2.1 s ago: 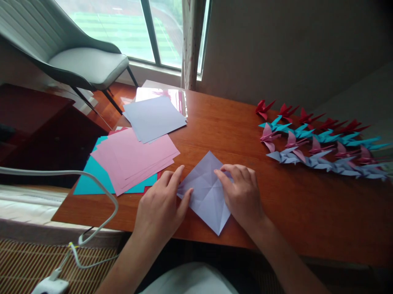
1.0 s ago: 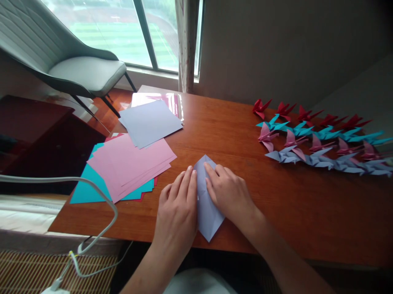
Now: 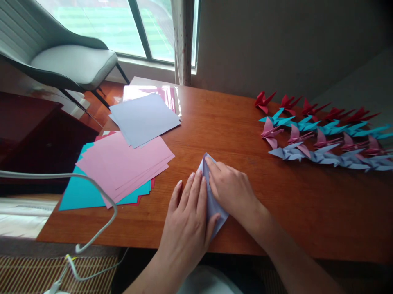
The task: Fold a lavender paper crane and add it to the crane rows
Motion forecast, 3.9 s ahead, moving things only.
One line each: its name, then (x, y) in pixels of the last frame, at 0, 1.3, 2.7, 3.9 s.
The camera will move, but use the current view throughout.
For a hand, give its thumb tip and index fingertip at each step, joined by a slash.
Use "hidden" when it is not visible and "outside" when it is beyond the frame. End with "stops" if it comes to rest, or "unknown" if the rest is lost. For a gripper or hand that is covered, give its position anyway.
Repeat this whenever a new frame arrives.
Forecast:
left hand: (216, 212)/(208, 180) (195, 196)/(198, 172) (217, 213)/(208, 178) (219, 214)/(210, 181)

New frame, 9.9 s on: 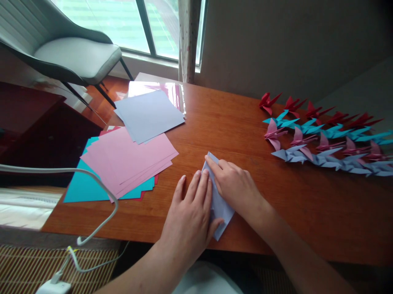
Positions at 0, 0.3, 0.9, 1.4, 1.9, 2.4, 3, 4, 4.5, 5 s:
left hand: (227, 217)/(213, 178) (226, 219)/(213, 183) (226, 221)/(213, 182) (222, 224)/(216, 190) (222, 225)/(216, 192) (220, 223)/(219, 191) (223, 225)/(219, 191) (218, 220)/(217, 190) (213, 217)/(216, 189) (206, 212)/(211, 184)
right hand: (215, 172)/(207, 157) (215, 173)/(207, 158) (215, 179)/(203, 166) (216, 184)/(202, 169) (218, 186)/(201, 175) (209, 169)/(211, 152) (203, 172)/(205, 148) (199, 174)/(203, 147) (205, 151)/(211, 145) (229, 152)/(225, 149)

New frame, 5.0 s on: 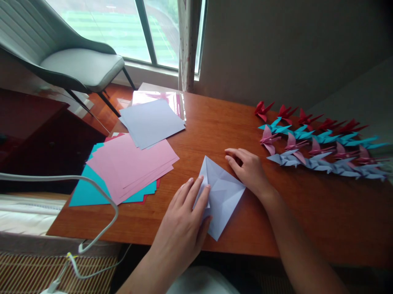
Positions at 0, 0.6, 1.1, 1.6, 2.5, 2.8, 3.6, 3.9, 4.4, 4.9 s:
creased lavender origami sheet: (219, 193) (211, 196) (219, 190) (221, 192) (223, 188) (219, 186) (217, 190) (218, 190) (211, 189) (208, 187)
left hand: (206, 214)/(211, 187) (188, 183)/(187, 183) (189, 179)/(188, 175) (186, 178)/(186, 173) (190, 180)/(190, 171) (191, 177)/(193, 177) (187, 173)/(187, 165) (188, 174)/(187, 164) (197, 156)/(194, 148) (203, 147)/(202, 143)
right hand: (227, 156)/(224, 154) (235, 180)/(232, 181) (265, 183)/(242, 169) (257, 229)/(240, 172) (253, 208)/(245, 162) (252, 175)/(240, 170) (246, 176)/(241, 170) (246, 178)/(242, 173) (237, 199)/(233, 201) (229, 209)/(222, 209)

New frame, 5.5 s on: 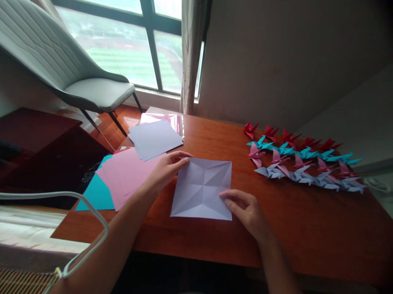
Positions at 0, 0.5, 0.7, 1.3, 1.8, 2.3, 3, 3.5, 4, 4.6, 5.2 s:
creased lavender origami sheet: (203, 188) (213, 193) (207, 199) (211, 198) (213, 197) (214, 194) (215, 192) (215, 191) stops
left hand: (194, 159)/(194, 159) (200, 179)/(203, 177) (203, 177)/(202, 181) (201, 176)/(202, 171) (201, 179)/(203, 171) (203, 178)/(203, 172) (204, 175)/(204, 174) (204, 175)/(205, 178) (204, 177)/(206, 178) (203, 175)/(205, 176) (204, 174)/(203, 175)
right hand: (224, 200)/(218, 199) (238, 186)/(238, 177) (233, 188)/(231, 179) (235, 187)/(234, 180) (237, 186)/(235, 180) (240, 185)/(238, 179) (241, 185)/(240, 179) (240, 189)/(229, 178) (238, 188)/(223, 179) (239, 193)/(225, 185) (240, 199)/(225, 193)

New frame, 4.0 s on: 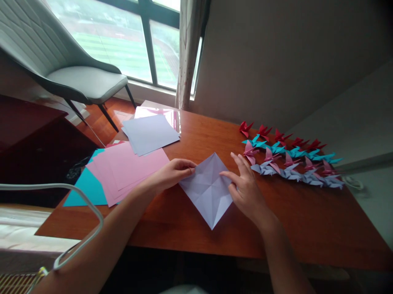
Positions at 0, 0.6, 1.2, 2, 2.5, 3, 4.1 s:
creased lavender origami sheet: (211, 187) (211, 186) (211, 184) (209, 183) (210, 183) (212, 180) (214, 176)
left hand: (201, 172)/(202, 174) (200, 171)/(202, 172) (201, 169)/(200, 171) (201, 169)/(201, 170) (200, 169)/(201, 169) (197, 160)/(196, 157) (209, 182)/(207, 152)
right hand: (233, 184)/(219, 175) (234, 188)/(221, 180) (235, 194)/(221, 188) (218, 205)/(206, 201) (224, 177)/(215, 167) (235, 170)/(232, 167) (238, 169)/(233, 166)

